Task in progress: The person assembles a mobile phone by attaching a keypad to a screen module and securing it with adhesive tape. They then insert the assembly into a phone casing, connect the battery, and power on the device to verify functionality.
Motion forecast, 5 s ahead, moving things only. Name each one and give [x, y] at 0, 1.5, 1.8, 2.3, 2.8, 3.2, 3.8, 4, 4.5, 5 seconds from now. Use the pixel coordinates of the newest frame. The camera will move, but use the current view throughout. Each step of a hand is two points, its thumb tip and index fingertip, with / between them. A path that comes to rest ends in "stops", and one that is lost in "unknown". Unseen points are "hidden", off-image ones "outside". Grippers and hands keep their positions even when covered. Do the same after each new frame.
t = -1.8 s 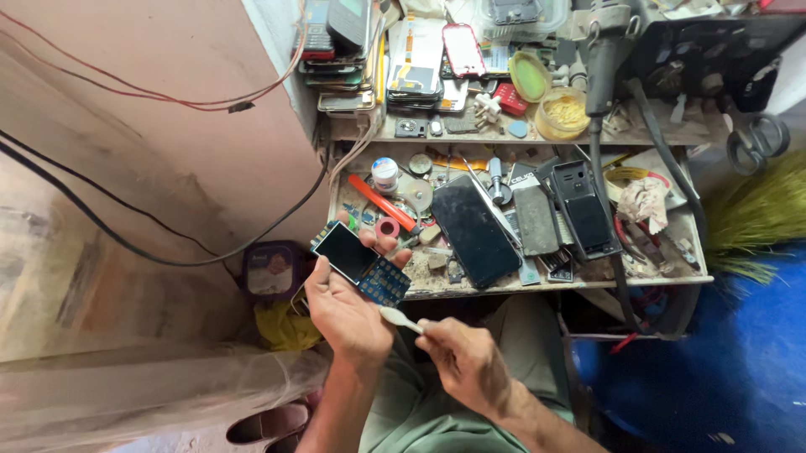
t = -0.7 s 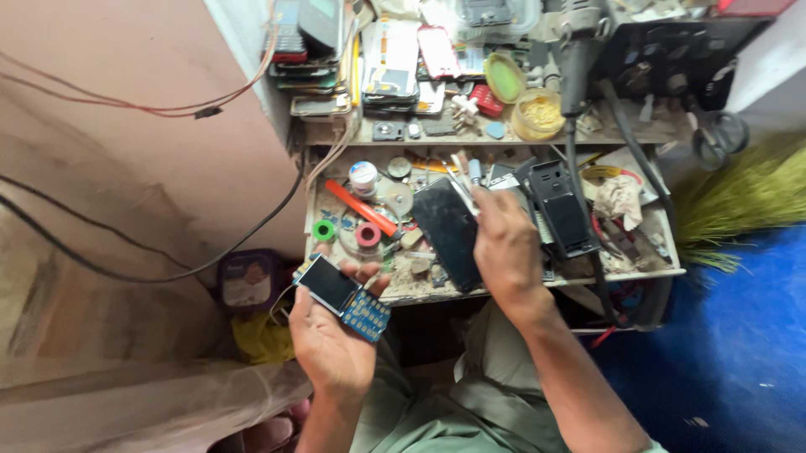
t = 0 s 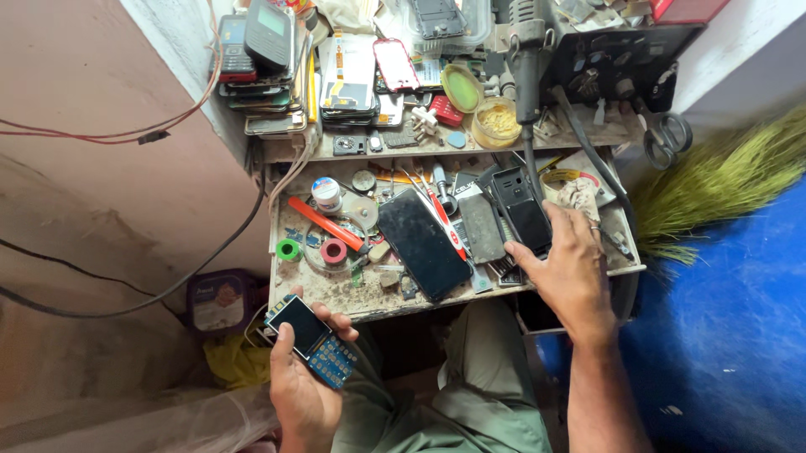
phone circuit board with screen: [311, 341] [311, 349] [338, 321] [356, 293] [353, 294] [359, 285] [377, 222] [384, 216] [392, 196] [394, 188]
black phone casing: [523, 211] [381, 284] stops
white keypad membrane sheet: hidden [509, 188] [538, 175] [423, 298] [425, 296] [425, 297] [414, 257] [406, 246] [408, 234] [404, 230]
left hand: [280, 327]/[299, 291] [278, 337]/[300, 298] [304, 300]/[347, 282] [331, 275]/[356, 259] [354, 285]/[355, 260] [344, 266]/[356, 247] [376, 219]/[363, 170] [380, 208]/[385, 174] [388, 206]/[399, 171] [384, 226]/[401, 154]
right hand: [510, 245]/[548, 200] [503, 193]/[527, 186] [543, 173]/[547, 174] [441, 295]/[434, 283] [437, 298]/[432, 281] [429, 296]/[423, 266] [429, 254]/[425, 246] [424, 241]/[418, 230] [426, 229]/[421, 218] [427, 226]/[426, 219]

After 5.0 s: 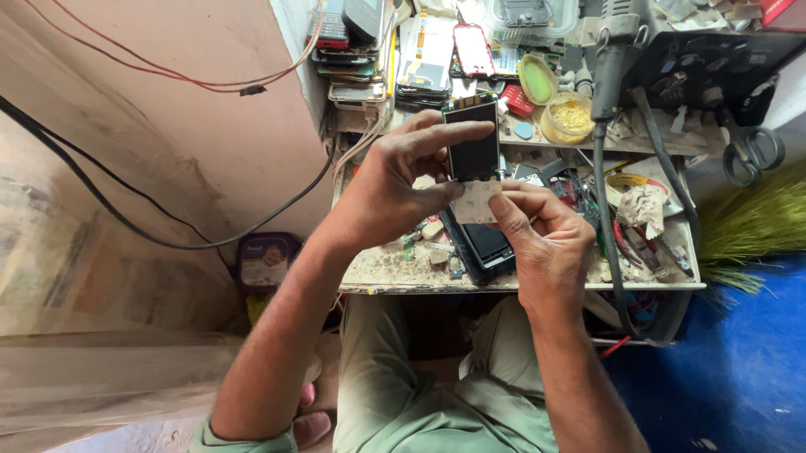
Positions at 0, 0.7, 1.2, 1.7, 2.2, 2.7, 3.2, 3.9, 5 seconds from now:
phone circuit board with screen: [474, 160] [490, 129] [488, 118] stops
white keypad membrane sheet: [476, 203] [490, 175] [487, 168] [488, 167] [488, 166] [484, 162] [485, 165] [483, 160] [479, 161]
left hand: [458, 195]/[491, 125] [472, 130]/[507, 93] [464, 138]/[506, 84] [451, 150]/[506, 80] [455, 157]/[508, 76] [453, 146]/[501, 76] [461, 148]/[507, 76] [458, 175]/[465, 161] [454, 175]/[459, 163]
right hand: [498, 203]/[497, 197] [512, 173]/[517, 164] [509, 163]/[513, 164] [509, 164]/[514, 165] [507, 163]/[512, 163] [507, 161]/[517, 156] [509, 160]/[511, 139] [510, 157]/[508, 143] [507, 160]/[504, 147]

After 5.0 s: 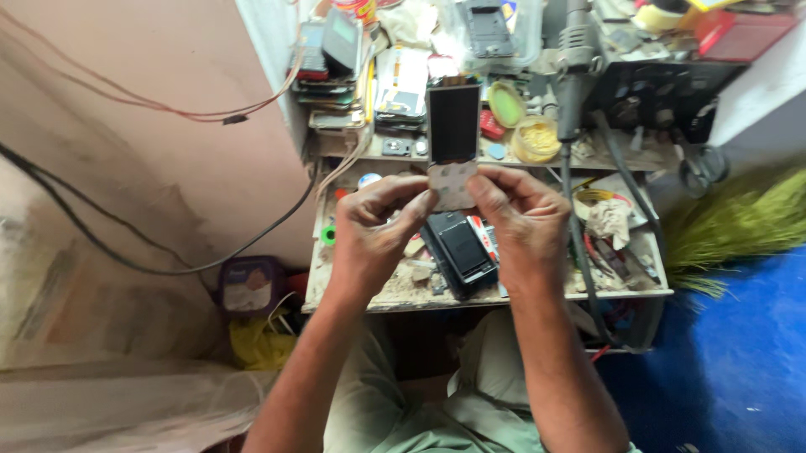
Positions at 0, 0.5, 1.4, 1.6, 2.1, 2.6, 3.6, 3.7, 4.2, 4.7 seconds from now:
phone circuit board with screen: [453, 143] [440, 198] [431, 226] [430, 226] [431, 210] [436, 179] [426, 175] stops
white keypad membrane sheet: [452, 185] [441, 232] [433, 259] [432, 259] [432, 246] [436, 220] [429, 216] stops
left hand: [430, 198]/[434, 187] [422, 241]/[429, 230] [416, 268]/[423, 254] [414, 268]/[421, 254] [412, 259]/[416, 244] [393, 233]/[414, 217] [412, 224]/[415, 218] stops
right hand: [477, 184]/[474, 172] [466, 229]/[458, 219] [453, 261]/[446, 249] [452, 261]/[444, 249] [452, 250]/[449, 236] [456, 223]/[453, 206] stops

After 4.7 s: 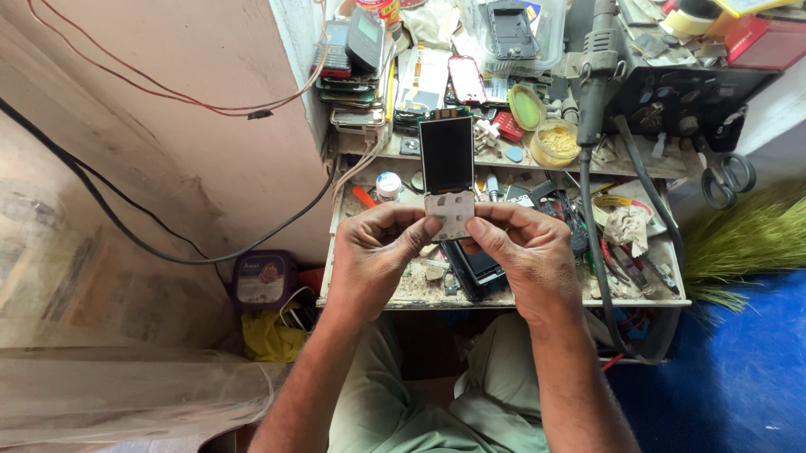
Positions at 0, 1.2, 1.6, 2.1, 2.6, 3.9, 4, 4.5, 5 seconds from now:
phone circuit board with screen: [447, 174] [416, 199] [427, 205] [419, 200] [427, 199] [447, 159] [452, 155] [462, 139] [463, 135]
white keypad membrane sheet: [450, 215] [479, 233] [458, 243] [454, 234] [447, 228] [452, 200] [454, 196] [460, 183] [460, 179]
left hand: [432, 223]/[437, 215] [413, 199]/[425, 189] [440, 234]/[434, 197] [412, 202]/[426, 195] [419, 199]/[408, 177] [432, 173]/[448, 148] [435, 170]/[451, 148] [433, 166]/[461, 127] [435, 190]/[460, 124]
right hand: [477, 226]/[471, 210] [491, 224]/[481, 199] [454, 237]/[482, 166] [467, 234]/[461, 234] [449, 232]/[458, 229] [469, 199]/[476, 185] [472, 193]/[478, 186] [477, 182]/[486, 181] [478, 177]/[485, 178]

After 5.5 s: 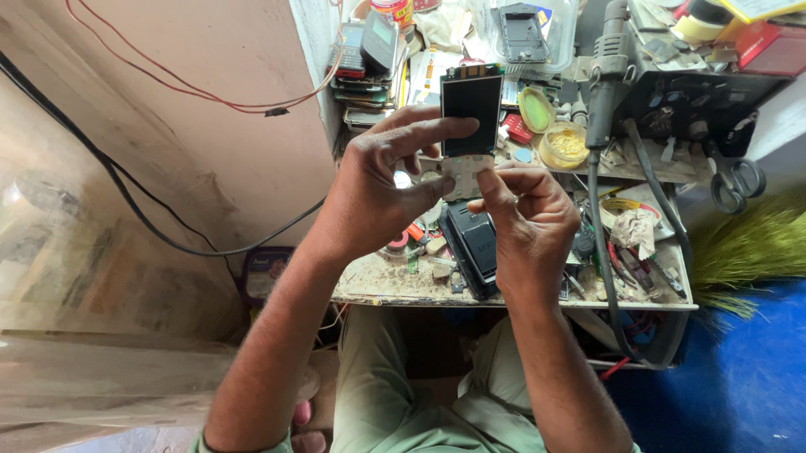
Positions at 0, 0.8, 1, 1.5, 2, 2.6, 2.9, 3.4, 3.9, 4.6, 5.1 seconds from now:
phone circuit board with screen: [470, 133] [469, 133] [469, 132] [469, 131] [486, 124] [482, 127] [484, 127] [481, 124] [475, 109] stops
white keypad membrane sheet: [467, 177] [467, 177] [468, 177] [469, 177] [479, 173] [477, 175] [478, 175] [475, 172] [468, 161] stops
left hand: [449, 188]/[469, 122] [448, 186]/[469, 123] [448, 186]/[470, 122] [448, 185]/[471, 119] [459, 187]/[467, 174] [458, 188]/[468, 176] [440, 176]/[461, 177] [447, 172]/[453, 156] [441, 153]/[447, 144] stops
right hand: [487, 176]/[491, 176] [485, 175]/[491, 177] [487, 174]/[497, 175] [492, 177]/[489, 158] [506, 173]/[502, 155] [502, 175]/[498, 156] [504, 174]/[499, 157] [501, 171]/[496, 153] [521, 159]/[510, 139] [499, 169]/[494, 150] [496, 172]/[494, 150]

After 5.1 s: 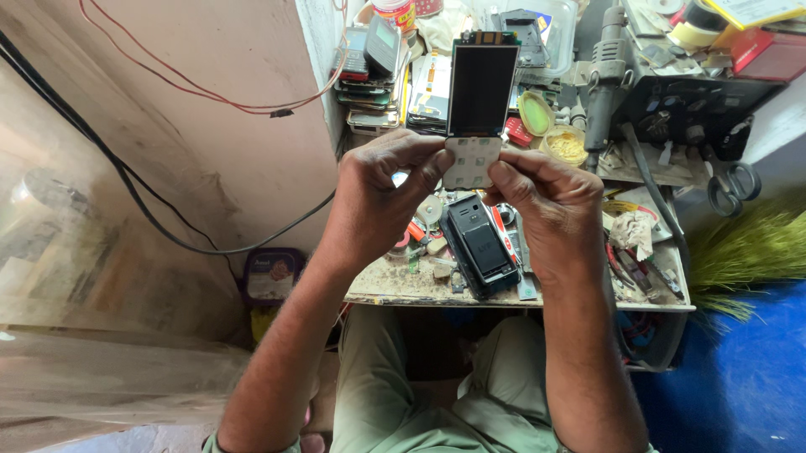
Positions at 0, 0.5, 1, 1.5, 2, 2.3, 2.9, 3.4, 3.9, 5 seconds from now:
phone circuit board with screen: [479, 111] [480, 111] [477, 112] [478, 115] [486, 109] [476, 105] [474, 106] [473, 107] [469, 109] [399, 243]
white keypad membrane sheet: [471, 162] [474, 163] [471, 163] [472, 167] [478, 160] [470, 152] [468, 155] [468, 156] [463, 157] [404, 276]
left hand: [447, 156]/[453, 147] [451, 166]/[453, 150] [450, 169]/[452, 155] [452, 171]/[451, 157] [451, 171]/[456, 160] [446, 161]/[452, 153] [443, 164]/[450, 155] [443, 164]/[448, 156] [440, 166]/[445, 160] [388, 284]/[392, 282]
right hand: [497, 173]/[495, 152] [498, 170]/[496, 152] [496, 170]/[493, 152] [497, 169]/[493, 156] [502, 163]/[499, 148] [493, 154]/[489, 143] [493, 158]/[488, 148] [492, 158]/[488, 148] [489, 160]/[484, 149] [425, 275]/[421, 275]

